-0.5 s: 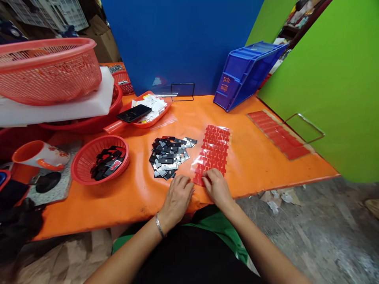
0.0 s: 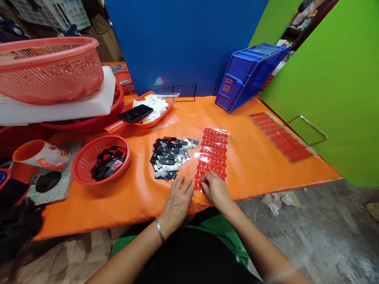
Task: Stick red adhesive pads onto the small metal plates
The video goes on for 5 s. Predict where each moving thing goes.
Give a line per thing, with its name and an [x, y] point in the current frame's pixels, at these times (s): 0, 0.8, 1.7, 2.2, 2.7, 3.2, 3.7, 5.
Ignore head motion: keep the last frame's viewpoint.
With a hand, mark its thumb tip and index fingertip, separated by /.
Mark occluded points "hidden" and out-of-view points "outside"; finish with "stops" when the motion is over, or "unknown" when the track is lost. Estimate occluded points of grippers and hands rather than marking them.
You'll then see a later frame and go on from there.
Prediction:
small dark metal plate: hidden hidden hidden hidden [170, 175] [175, 184] [183, 185] [183, 185]
small red adhesive pad: hidden hidden [201, 186] [202, 182] [201, 180] [194, 182] [186, 186] [185, 187]
left hand: [190, 193]/[197, 184] [188, 196]/[196, 184] [187, 197]/[196, 184] [171, 170]/[173, 167] [170, 172]/[174, 169] [180, 189]/[173, 182] [185, 189]/[185, 183] [185, 187]/[185, 183]
right hand: [203, 182]/[203, 184] [203, 182]/[202, 185] [202, 183]/[205, 186] [202, 181]/[207, 181] [200, 178]/[206, 179] [193, 181]/[199, 181] [185, 185]/[189, 186] [184, 186]/[188, 186]

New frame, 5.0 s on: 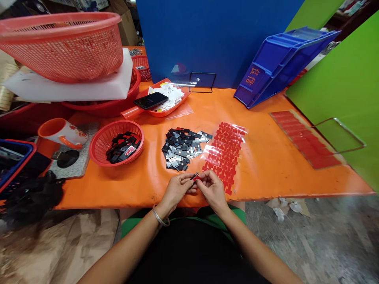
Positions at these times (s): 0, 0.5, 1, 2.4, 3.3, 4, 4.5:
small dark metal plate: hidden hidden hidden hidden [185, 156] [182, 161] [182, 176]
left hand: [197, 180]/[196, 175] [197, 179]/[196, 176] [195, 179]/[195, 176] [200, 179]/[198, 175] [163, 162]/[166, 160] [185, 165]/[184, 161] [188, 173]/[187, 173]
right hand: [196, 178]/[200, 179] [200, 177]/[200, 179] [200, 175]/[201, 178] [205, 169]/[202, 174] [184, 153]/[184, 157] [187, 164]/[184, 171] [225, 169]/[225, 171]

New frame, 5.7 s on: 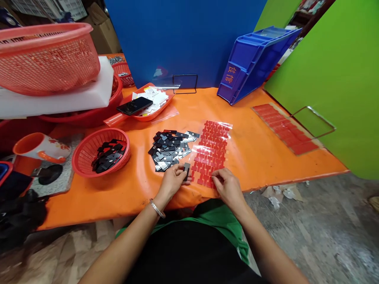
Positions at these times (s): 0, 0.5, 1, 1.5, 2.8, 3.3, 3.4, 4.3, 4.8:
small dark metal plate: [186, 170] [195, 171] [196, 171] [196, 172] [195, 176] stops
small red adhesive pad: hidden hidden [207, 178] [213, 175] [196, 179] [195, 178] stops
left hand: [190, 171]/[188, 168] [199, 173]/[197, 170] [201, 173]/[198, 170] [200, 175]/[199, 170] [197, 184]/[199, 176] [199, 183]/[199, 176] [199, 183]/[199, 176] [199, 179]/[199, 176] [200, 180]/[200, 176]
right hand: [215, 176]/[212, 177] [209, 177]/[208, 179] [208, 177]/[207, 179] [213, 174]/[216, 175] [196, 177]/[199, 177] [196, 177]/[200, 177] [197, 177]/[200, 176] [200, 173]/[200, 176] [199, 173]/[200, 177]

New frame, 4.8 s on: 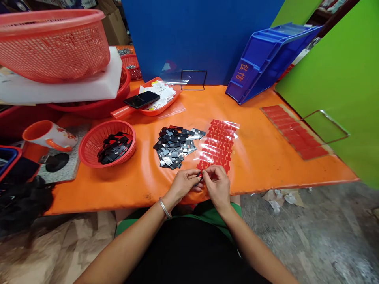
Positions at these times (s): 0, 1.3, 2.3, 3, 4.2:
small dark metal plate: [201, 175] [109, 151] hidden hidden hidden
small dark metal plate: hidden [178, 161] [185, 169] [202, 170] [211, 172]
left hand: [205, 178]/[205, 174] [115, 147]/[115, 143] [187, 170]/[186, 172] [208, 172]/[203, 171] [214, 174]/[212, 175]
right hand: [205, 171]/[205, 175] [186, 160]/[178, 157] [196, 165]/[192, 171] [221, 178]/[220, 181] [223, 179]/[223, 182]

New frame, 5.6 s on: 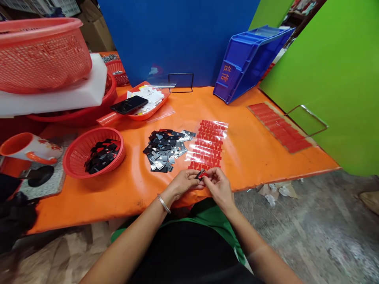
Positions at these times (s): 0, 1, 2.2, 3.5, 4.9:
left hand: [205, 182]/[204, 176] [206, 177]/[204, 176] [206, 177]/[205, 177] [147, 152]/[151, 152] [204, 176]/[206, 175]
right hand: [203, 175]/[206, 175] [206, 171]/[206, 174] [210, 166]/[208, 172] [196, 178]/[195, 177] [221, 180]/[217, 180]

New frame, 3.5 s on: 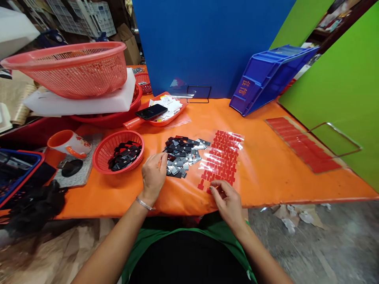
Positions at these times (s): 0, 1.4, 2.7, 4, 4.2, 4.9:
small dark metal plate: hidden [219, 184] [201, 168] [205, 179] stops
left hand: [167, 156]/[169, 156] [219, 186]/[221, 186] [203, 170]/[203, 170] [209, 185]/[211, 179] [208, 185]/[210, 179] [208, 182]/[210, 179]
right hand: [212, 187]/[210, 186] [236, 192]/[232, 192] [212, 173]/[209, 177] [209, 179]/[212, 179] stops

